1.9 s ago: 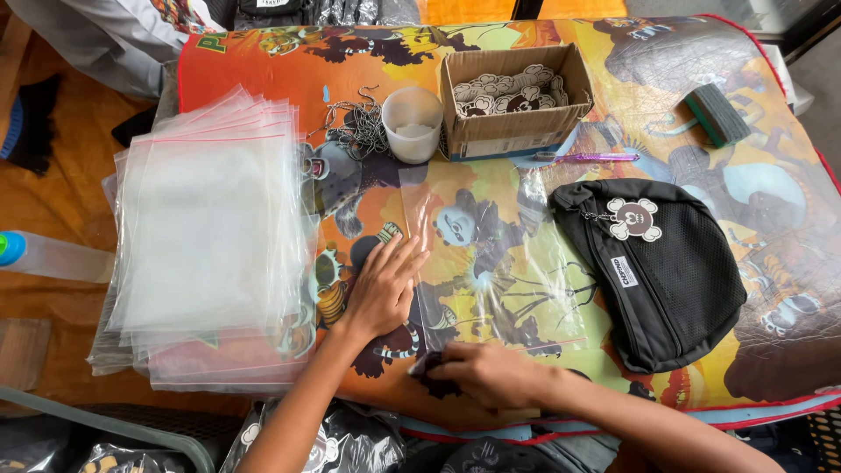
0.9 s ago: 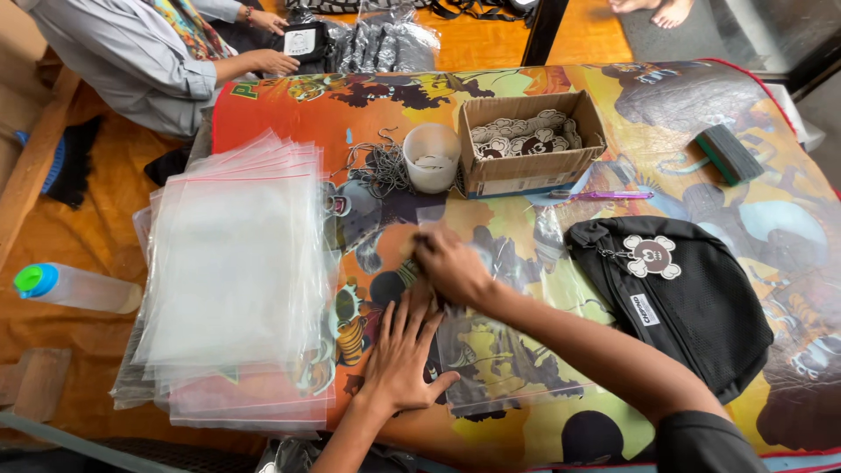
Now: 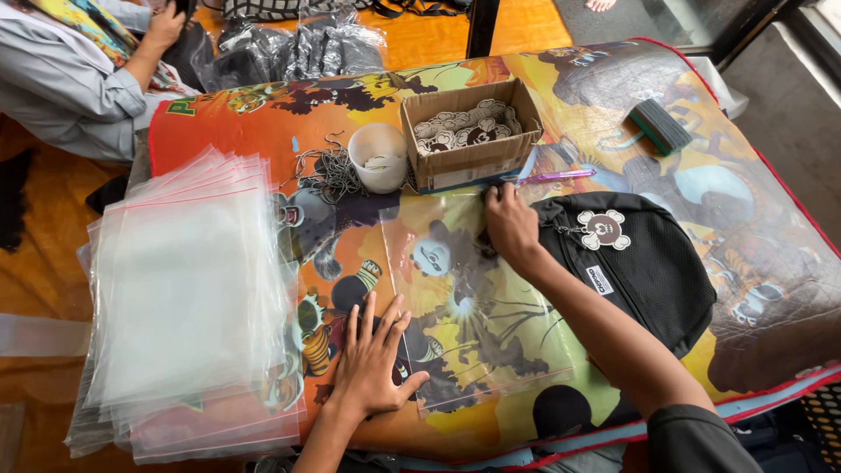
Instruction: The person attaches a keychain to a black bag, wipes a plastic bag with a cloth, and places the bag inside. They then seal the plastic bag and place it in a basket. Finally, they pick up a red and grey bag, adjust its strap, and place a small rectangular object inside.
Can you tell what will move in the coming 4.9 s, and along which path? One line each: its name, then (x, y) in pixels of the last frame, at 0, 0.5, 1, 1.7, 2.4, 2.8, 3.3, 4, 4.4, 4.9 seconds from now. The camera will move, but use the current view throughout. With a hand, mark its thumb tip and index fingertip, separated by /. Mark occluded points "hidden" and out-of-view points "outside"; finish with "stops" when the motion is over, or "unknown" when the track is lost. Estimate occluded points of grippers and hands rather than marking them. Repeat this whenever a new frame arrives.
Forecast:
dark brown cloth: (490, 226) (504, 250) (519, 292) (511, 359) (433, 401) (405, 385) (408, 354) (411, 258) (248, 286) (233, 299)
clear plastic zip bag: (473, 302) (476, 300) (479, 302) (479, 297) (466, 303) (468, 305) (466, 305) (469, 300) (452, 310) (486, 296)
left hand: (429, 375)/(410, 314) (429, 374)/(412, 313) (429, 374)/(411, 315) (428, 374)/(413, 315) (404, 347)/(409, 313) (396, 347)/(408, 313) (428, 378)/(390, 304) (429, 378)/(423, 323) (416, 371)/(417, 351) (462, 363)/(455, 354)
right hand: (501, 208)/(496, 189) (518, 244)/(512, 218) (530, 292)/(522, 268) (519, 368)/(513, 341) (433, 410)/(424, 410) (406, 419)/(400, 418) (428, 368)/(409, 354) (407, 233)/(398, 234) (326, 258)/(313, 229) (541, 339)/(540, 318)

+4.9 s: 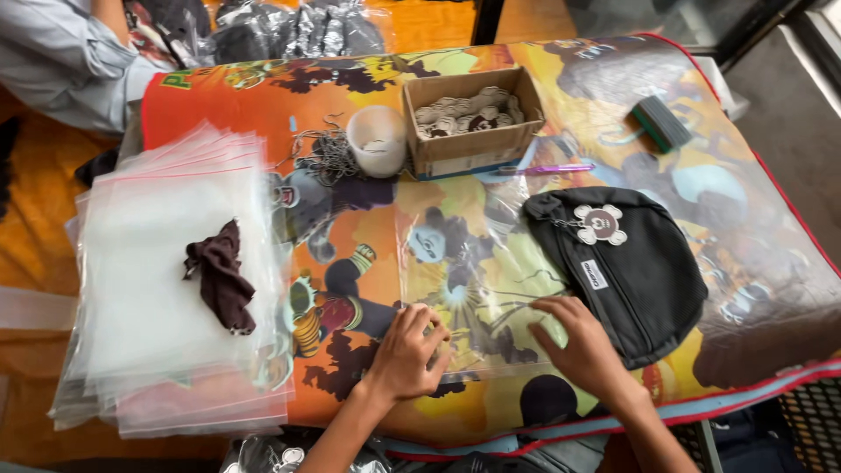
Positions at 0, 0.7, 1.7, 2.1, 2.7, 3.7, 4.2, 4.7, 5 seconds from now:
clear plastic zip bag: (478, 280) (494, 286) (515, 271) (492, 273) (492, 273) (492, 273) (473, 275) (495, 274) (502, 271)
black pouch with bear keychain: (624, 269) (624, 269) (621, 277) (637, 321) (551, 328) (490, 289) (579, 336) (533, 431) (552, 382)
left hand: (451, 348)/(444, 338) (491, 372)/(462, 343) (594, 320)/(562, 309) (607, 260)/(598, 283) (525, 277)/(492, 248) (493, 285)/(490, 277) (485, 374)/(479, 356) (488, 344)/(482, 349) (493, 340)/(490, 345)
right hand: (531, 327)/(531, 307) (522, 335)/(517, 327) (674, 292)/(698, 300) (686, 340)/(674, 332) (603, 333)/(614, 288) (492, 342)/(524, 291) (601, 362)/(602, 320) (594, 455)/(564, 405) (590, 407)/(577, 356)

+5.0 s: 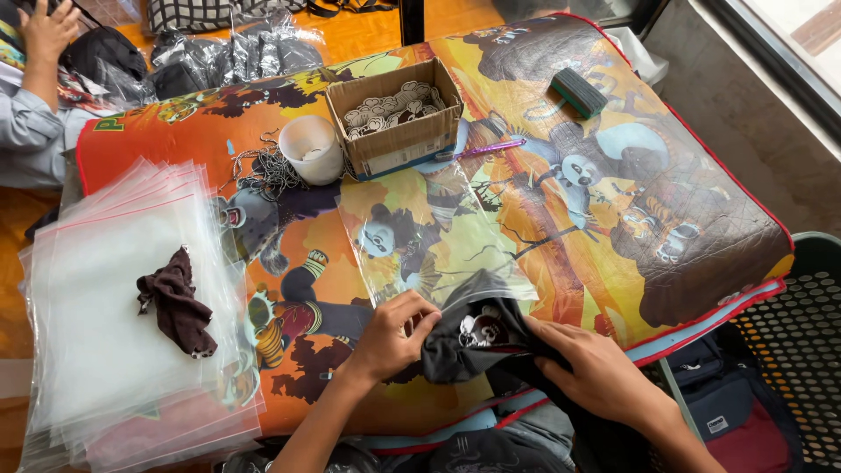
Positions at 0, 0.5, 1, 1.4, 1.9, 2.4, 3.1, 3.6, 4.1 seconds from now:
clear plastic zip bag: (427, 247) (435, 252) (431, 252) (441, 254) (433, 261) (432, 260) (441, 266) (442, 258) (447, 260)
black pouch with bear keychain: (506, 348) (473, 305) (450, 297) (462, 301) (439, 281) (436, 279) (445, 276) (447, 263) (445, 258)
left hand: (438, 316)/(438, 322) (484, 311)/(480, 315) (458, 356)/(440, 322) (461, 402)/(435, 331) (450, 384)/(429, 346) (429, 389)/(403, 336) (446, 363)/(416, 349) (416, 344)/(413, 345) (441, 363)/(417, 343)
right hand: (540, 363)/(523, 318) (484, 319)/(505, 271) (484, 320)/(506, 279) (510, 340)/(532, 288) (499, 337)/(498, 288) (494, 348)/(502, 298) (491, 352)/(507, 316) (484, 344)/(502, 311) (479, 327)/(505, 309)

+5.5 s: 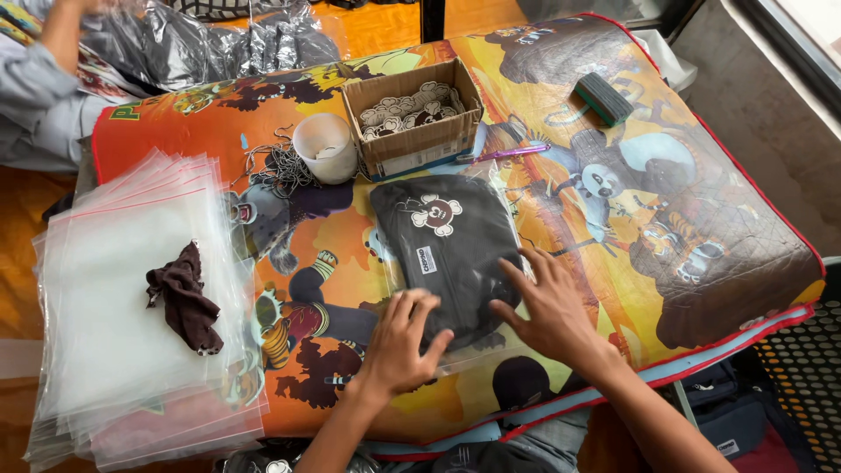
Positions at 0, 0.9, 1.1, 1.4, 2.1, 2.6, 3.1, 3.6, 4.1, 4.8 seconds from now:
small NAWRI label sticker: hidden hidden hidden hidden (360, 168) (493, 325) (515, 340) (482, 294) (454, 257) (454, 257)
left hand: (450, 334)/(439, 304) (365, 285)/(363, 264) (363, 283)/(359, 263) (363, 282)/(357, 264) (362, 282)/(360, 268) (480, 337)/(463, 355) (478, 364)/(460, 334) (462, 325)/(454, 328) (454, 363)/(447, 333) (448, 352)/(443, 332)
right hand: (491, 305)/(500, 260) (314, 128)/(332, 136) (335, 146)/(332, 146) (340, 144)/(339, 148) (346, 181)/(336, 143) (494, 326)/(513, 304) (546, 343)/(540, 342) (487, 405)/(483, 339) (463, 373)/(465, 317) (562, 334)/(562, 332)

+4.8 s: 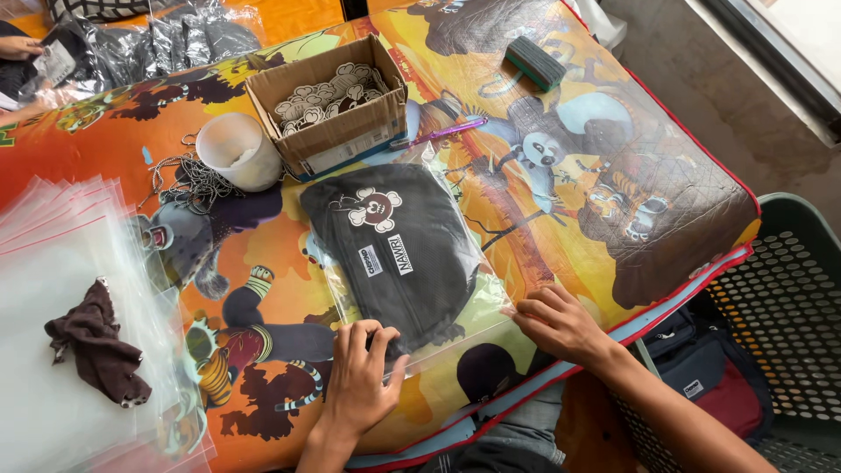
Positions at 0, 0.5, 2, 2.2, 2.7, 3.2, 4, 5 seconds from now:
left hand: (404, 357)/(395, 337) (404, 358)/(397, 340) (415, 357)/(414, 334) (414, 356)/(413, 333) stops
right hand: (517, 319)/(517, 318) (512, 319)/(510, 316) (492, 325)/(499, 325) (489, 323)/(489, 328) (479, 328)/(483, 331) (474, 327)/(480, 330) (463, 336)/(463, 337) (452, 340)/(454, 341)

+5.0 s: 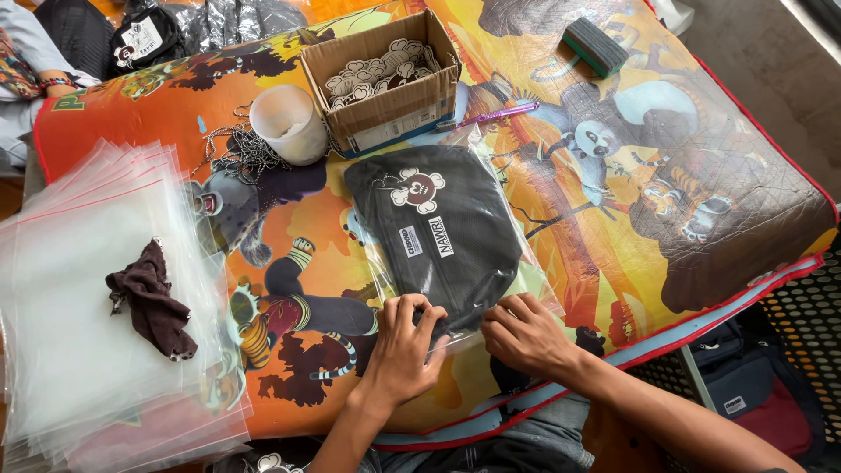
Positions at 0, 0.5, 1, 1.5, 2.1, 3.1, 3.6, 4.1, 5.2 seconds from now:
clear plastic zip bag: (440, 242) (439, 242) (438, 241) (438, 242) (438, 243) (440, 244) (438, 244) (432, 253) (465, 242)
black pouch with bear keychain: (438, 236) (438, 236) (438, 236) (438, 236) (438, 236) (438, 236) (438, 236) (431, 246) (476, 231)
small NAWRI label sticker: (442, 236) (442, 236) (442, 236) (442, 236) (442, 236) (442, 236) (442, 236) (438, 239) (476, 239)
left hand: (445, 338)/(441, 317) (443, 339)/(440, 317) (433, 343)/(436, 310) (430, 341)/(422, 313) (425, 344)/(414, 316) (415, 373)/(411, 319) (412, 371)/(408, 321) (422, 378)/(412, 329) (477, 303)/(487, 263)
right hand: (486, 326)/(488, 328) (473, 333)/(476, 330) (465, 332)/(465, 333) (460, 333)/(458, 334) (455, 335)/(458, 340) (436, 347)/(439, 349) (426, 348)/(431, 353) (479, 267)/(504, 224) (555, 203)/(562, 161)

